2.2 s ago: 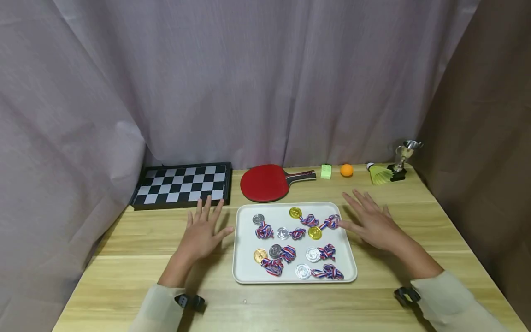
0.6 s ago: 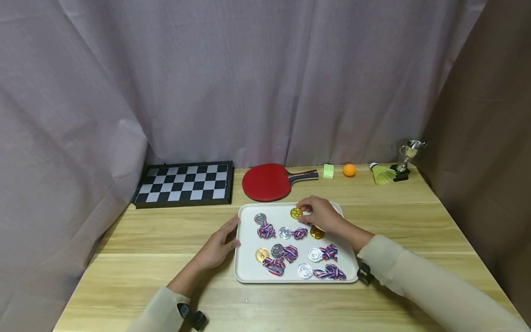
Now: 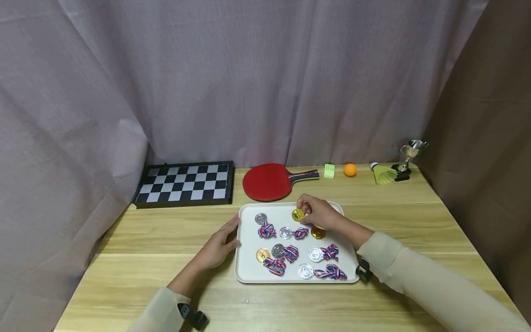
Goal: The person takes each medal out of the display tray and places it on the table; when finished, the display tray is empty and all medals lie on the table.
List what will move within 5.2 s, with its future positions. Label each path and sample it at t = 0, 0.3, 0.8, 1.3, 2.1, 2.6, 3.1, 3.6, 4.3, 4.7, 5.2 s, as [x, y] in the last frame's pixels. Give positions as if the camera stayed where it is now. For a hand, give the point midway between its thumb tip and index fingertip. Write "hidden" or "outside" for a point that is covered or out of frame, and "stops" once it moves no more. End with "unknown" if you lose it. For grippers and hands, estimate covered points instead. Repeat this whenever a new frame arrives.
gold medal with striped ribbon: [298, 215] [299, 210] [322, 194] [354, 198] [356, 203] stops
gold medal with striped ribbon: [318, 233] [318, 233] [318, 233] [318, 233] [318, 233] [318, 233] [318, 233] [318, 233] [318, 232] [319, 227] [336, 209]
right hand: [308, 214] [309, 209] [331, 192] [361, 195] [360, 200] [360, 196] [333, 209] [323, 230] [324, 232] [326, 224] [343, 206]

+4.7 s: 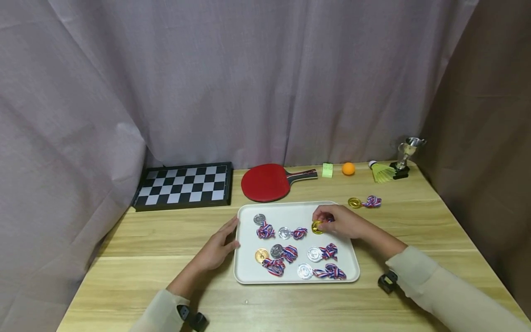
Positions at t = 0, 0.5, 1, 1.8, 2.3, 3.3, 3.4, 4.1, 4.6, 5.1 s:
gold medal with striped ribbon: [318, 227] [334, 208] [378, 195] [391, 199] stops
silver medal with striped ribbon: [314, 255] [314, 255] [314, 255] [314, 255] [314, 255] [314, 255] [314, 255] [314, 255] [314, 253] [322, 236]
right hand: [325, 224] [342, 205] [385, 191] [397, 195] [395, 195] [346, 220] [337, 226] [319, 251] [320, 250] [331, 237]

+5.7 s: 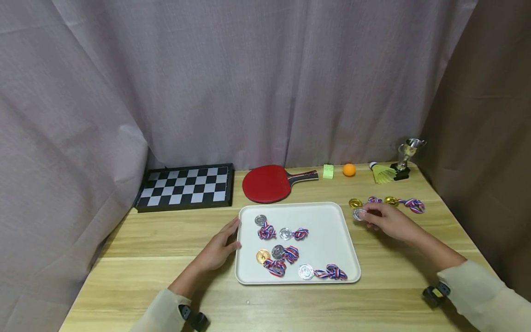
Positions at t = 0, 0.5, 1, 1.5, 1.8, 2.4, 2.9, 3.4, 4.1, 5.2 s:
silver medal with striped ribbon: [306, 272] [306, 272] [306, 272] [306, 272] [306, 272] [306, 272] [306, 272] [308, 271] [312, 260] [396, 222]
right hand: [366, 217] [365, 216] [365, 216] [364, 213] [353, 217] [316, 252] [310, 266] [314, 271] [319, 255] [401, 217]

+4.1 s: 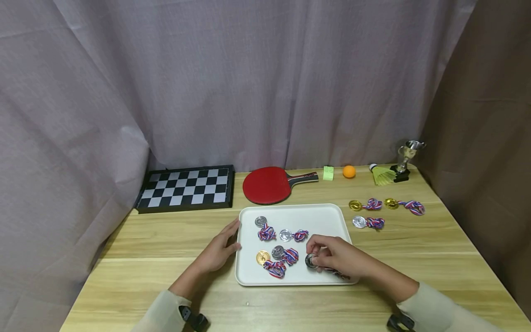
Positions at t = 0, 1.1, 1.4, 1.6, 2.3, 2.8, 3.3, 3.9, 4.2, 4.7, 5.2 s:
silver medal with striped ribbon: [312, 261] [396, 224] stops
silver medal with striped ribbon: [286, 236] [286, 236] [286, 236] [286, 236] [286, 236] [286, 236] [286, 236] [286, 236] [286, 235] [289, 235] [308, 237]
right hand: [318, 256] [401, 219] [400, 219] [400, 218] [400, 212] [367, 215] [326, 222] [293, 232] [293, 235] [298, 234] [316, 234]

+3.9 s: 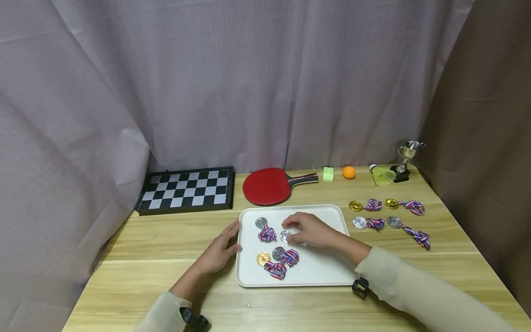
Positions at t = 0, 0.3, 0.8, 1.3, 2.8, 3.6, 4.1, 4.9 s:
silver medal with striped ribbon: [285, 236] [286, 236] [289, 235] [309, 238] [364, 248] stops
right hand: [293, 232] [294, 236] [298, 235] [316, 235] [366, 239] [314, 236] [290, 245] [291, 253]

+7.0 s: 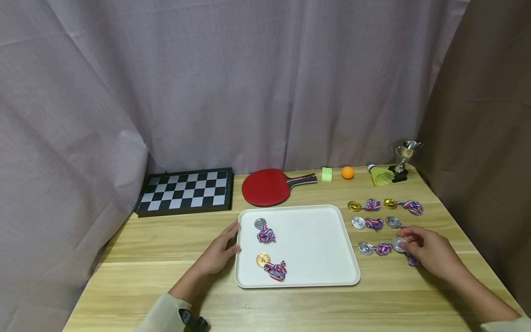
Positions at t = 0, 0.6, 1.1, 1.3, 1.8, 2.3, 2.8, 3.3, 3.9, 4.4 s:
bronze medal with striped ribbon: [263, 260] [263, 260] [263, 260] [263, 260] [263, 260] [263, 260] [263, 260] [263, 263] [267, 265] [283, 255]
right hand: [405, 239] [408, 236] [403, 229] [389, 229] [344, 238] [300, 253] [273, 263] [273, 263] [277, 262] [293, 255]

